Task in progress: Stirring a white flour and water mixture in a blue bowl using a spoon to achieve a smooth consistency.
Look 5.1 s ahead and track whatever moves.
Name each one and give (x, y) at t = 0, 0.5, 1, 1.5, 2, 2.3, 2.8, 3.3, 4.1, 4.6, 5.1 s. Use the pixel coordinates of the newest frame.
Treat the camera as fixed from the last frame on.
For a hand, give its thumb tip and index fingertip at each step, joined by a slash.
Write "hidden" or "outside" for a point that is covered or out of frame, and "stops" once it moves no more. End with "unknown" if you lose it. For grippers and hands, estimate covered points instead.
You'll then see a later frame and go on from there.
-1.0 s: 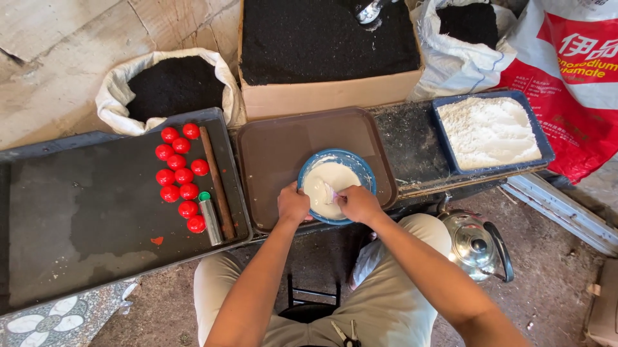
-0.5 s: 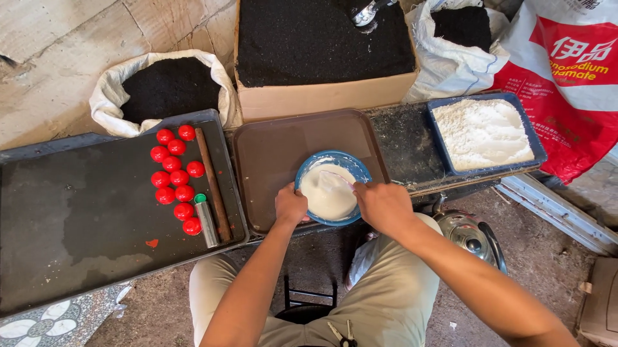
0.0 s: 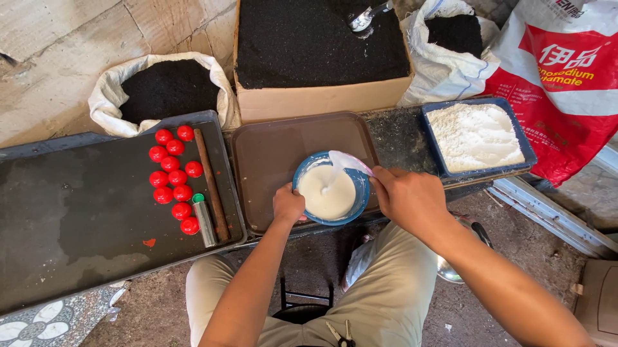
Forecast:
pale pink plastic spoon: (351, 163) (361, 150) (371, 137) (358, 150) (347, 169) (342, 171) (332, 194) (349, 171) (351, 176) (346, 174) (331, 194)
right hand: (375, 179)/(372, 173) (388, 172)/(388, 164) (401, 158)/(401, 152) (378, 168)/(376, 162) (364, 181)/(361, 177) (352, 176)/(354, 179) (340, 195)/(339, 196) (362, 186)/(366, 190) (370, 188)/(371, 194) (354, 175)/(357, 183) (340, 197)/(338, 199)

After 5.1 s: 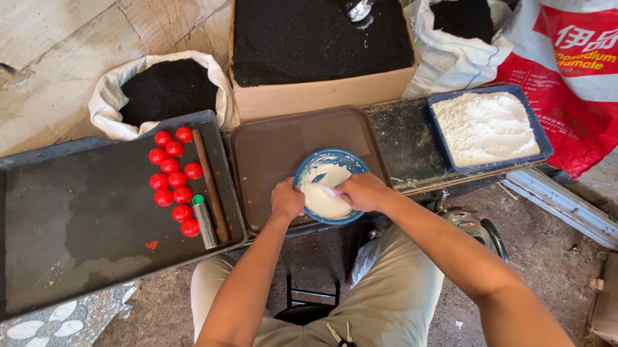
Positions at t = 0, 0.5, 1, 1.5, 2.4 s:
pale pink plastic spoon: (331, 192) (351, 170) (353, 180) (357, 200) (331, 187)
right hand: (340, 195)/(339, 196) (376, 177)/(380, 184) (366, 184)/(372, 188) (367, 198)/(375, 206) (338, 192)/(336, 195)

